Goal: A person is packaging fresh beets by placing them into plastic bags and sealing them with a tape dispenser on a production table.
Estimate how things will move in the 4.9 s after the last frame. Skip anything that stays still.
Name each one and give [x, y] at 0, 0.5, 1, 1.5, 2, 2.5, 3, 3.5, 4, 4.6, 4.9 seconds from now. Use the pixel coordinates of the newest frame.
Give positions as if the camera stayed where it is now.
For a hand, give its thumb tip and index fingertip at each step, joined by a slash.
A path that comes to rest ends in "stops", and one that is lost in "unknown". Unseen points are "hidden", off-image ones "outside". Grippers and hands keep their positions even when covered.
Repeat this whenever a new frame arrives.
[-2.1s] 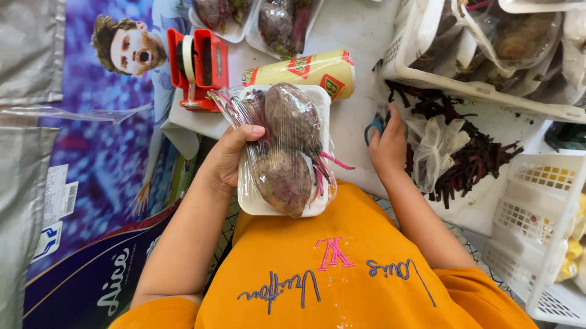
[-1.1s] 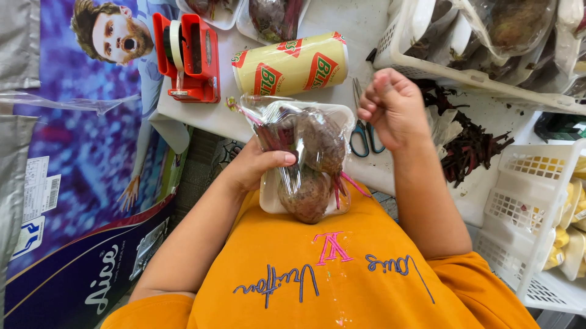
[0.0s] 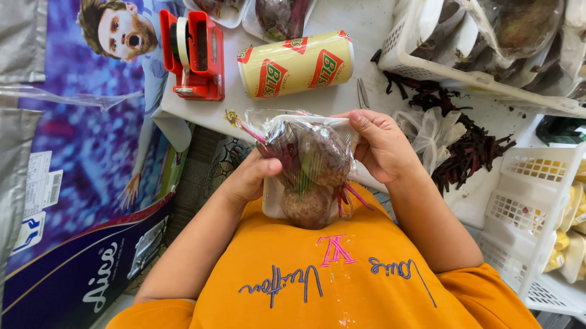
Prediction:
plastic-wrapped white tray of beets: [308, 169] [308, 168] [307, 164] [301, 160] [303, 155] [306, 158] [305, 158] [308, 155] [303, 158] [301, 160] [300, 162]
left hand: [288, 162]/[305, 133] [236, 103]/[282, 105] [245, 111]/[285, 98] [295, 149]/[286, 128] [305, 152]/[287, 124] [302, 153]/[287, 126] [303, 152]/[288, 126] [307, 151]/[288, 122] [298, 152]/[285, 129] [293, 150]/[281, 131] [291, 153]/[283, 136]
right hand: [352, 114]/[335, 118] [350, 112]/[339, 115] [345, 108]/[329, 111] [360, 126]/[350, 127] [345, 128]/[336, 137] [361, 116]/[357, 124] [371, 109]/[367, 118] [372, 105]/[366, 116] [362, 117]/[355, 126] [336, 112]/[329, 122] [323, 122]/[316, 122]

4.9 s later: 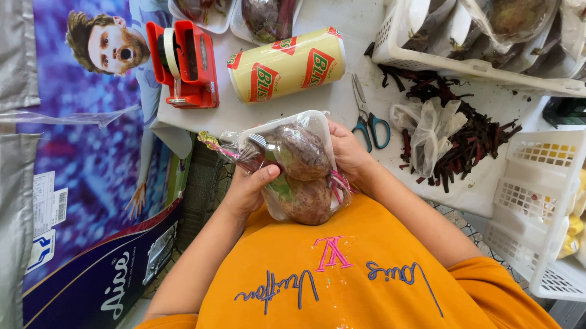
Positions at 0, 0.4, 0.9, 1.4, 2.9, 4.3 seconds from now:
plastic-wrapped white tray of beets: [295, 167] [295, 169] [296, 168] [300, 171] [292, 156] [290, 157]
left hand: [284, 159]/[275, 143] [278, 163]/[277, 147] [282, 165]/[281, 147] [284, 166]/[284, 148] [285, 161]/[270, 143] [293, 174]/[277, 149]
right hand: [316, 124]/[310, 124] [317, 130]/[323, 129] [333, 114]/[324, 118] [313, 125]/[310, 129] [358, 153]/[350, 146] [350, 142]/[356, 120]

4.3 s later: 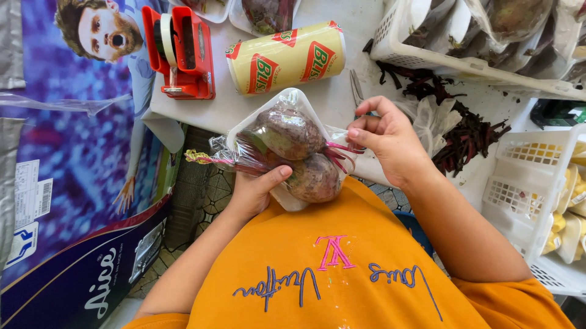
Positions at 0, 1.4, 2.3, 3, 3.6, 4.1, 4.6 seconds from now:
plastic-wrapped white tray of beets: [289, 149] [295, 145] [300, 155] [297, 149] [292, 153] [287, 155] [295, 157]
left hand: [293, 166]/[277, 140] [295, 158]/[280, 132] [300, 167]/[291, 143] [295, 161]/[289, 135] [268, 161]/[273, 135] [263, 172]/[267, 141] [277, 176]/[276, 141]
right hand: [350, 135]/[357, 113] [349, 126]/[343, 140] [348, 135]/[344, 147] [340, 134]/[338, 144] [320, 140]/[314, 148] [322, 148]/[321, 145] [334, 129]/[326, 139]

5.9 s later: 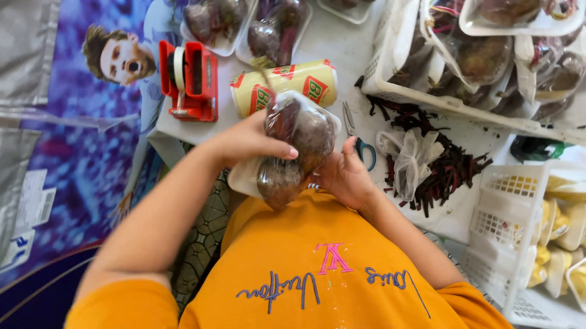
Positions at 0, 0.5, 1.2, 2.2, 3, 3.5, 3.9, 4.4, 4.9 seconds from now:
plastic-wrapped white tray of beets: [287, 149] [301, 192] [301, 193] [304, 197] [302, 197] [310, 209] [303, 198] [301, 196] [307, 199]
left hand: [296, 161]/[300, 128] [332, 167]/[319, 169] [302, 180]/[295, 175] [306, 143]/[307, 153] [304, 144]/[306, 150] [312, 154]/[309, 155] [311, 144]/[302, 147] [310, 153]/[307, 149] [306, 166]/[307, 168]
right hand: [356, 134]/[309, 135] [334, 190]/[331, 152] [339, 197]/[332, 159] [339, 163]/[347, 167] [329, 164]/[336, 169] [337, 153]/[340, 157] [329, 158]/[331, 165] [326, 163]/[330, 170] [337, 155]/[337, 163]

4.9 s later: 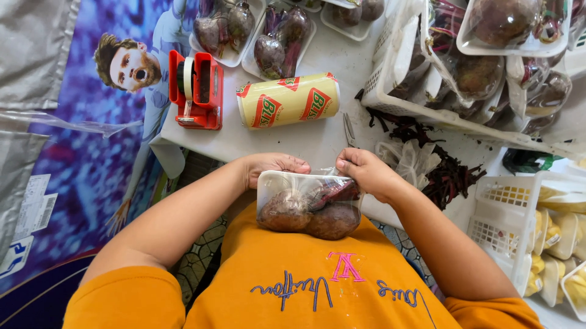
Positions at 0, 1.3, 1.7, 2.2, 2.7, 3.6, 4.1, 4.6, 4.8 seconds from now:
plastic-wrapped white tray of beets: [309, 204] [307, 199] [314, 197] [315, 194] [312, 196] [306, 194] [304, 199] stops
left hand: [308, 171]/[309, 173] [318, 165]/[316, 172] [331, 164]/[336, 179] [325, 167]/[344, 170] [337, 169]/[345, 171] [337, 164]/[339, 160] [335, 161]/[336, 155] [327, 166]/[329, 160] [328, 168]/[329, 162]
right hand: [338, 161]/[338, 169] [349, 162]/[339, 166] [363, 162]/[357, 150] [365, 167]/[365, 161] [357, 166]/[360, 167] [357, 146]/[355, 153] [345, 150]/[344, 143] [365, 141]/[374, 130] [362, 136]/[375, 131]

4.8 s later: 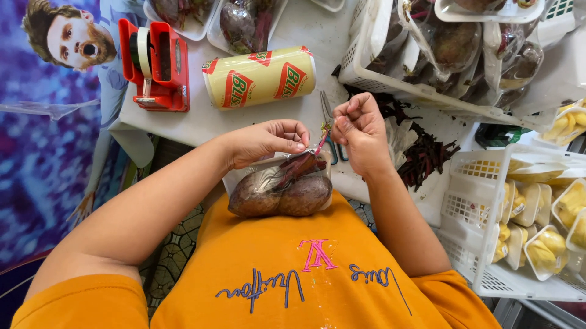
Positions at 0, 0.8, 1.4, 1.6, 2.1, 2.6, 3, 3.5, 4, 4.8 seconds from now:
left hand: [306, 148]/[307, 142] [301, 152]/[303, 146] [302, 148]/[303, 142] [302, 147]/[304, 141] [310, 157]/[310, 155] [313, 152]/[313, 155] [312, 151]/[312, 153] [304, 145]/[306, 149] [309, 163]/[308, 167] [303, 163]/[302, 168]
right hand: [340, 114]/[354, 108] [393, 127]/[392, 128] [308, 145]/[307, 138] [309, 145]/[304, 153] [314, 159]/[313, 163] [318, 156]/[320, 165] [317, 141]/[317, 143] [313, 137]/[312, 142] [310, 161]/[307, 159] [318, 154]/[301, 155]

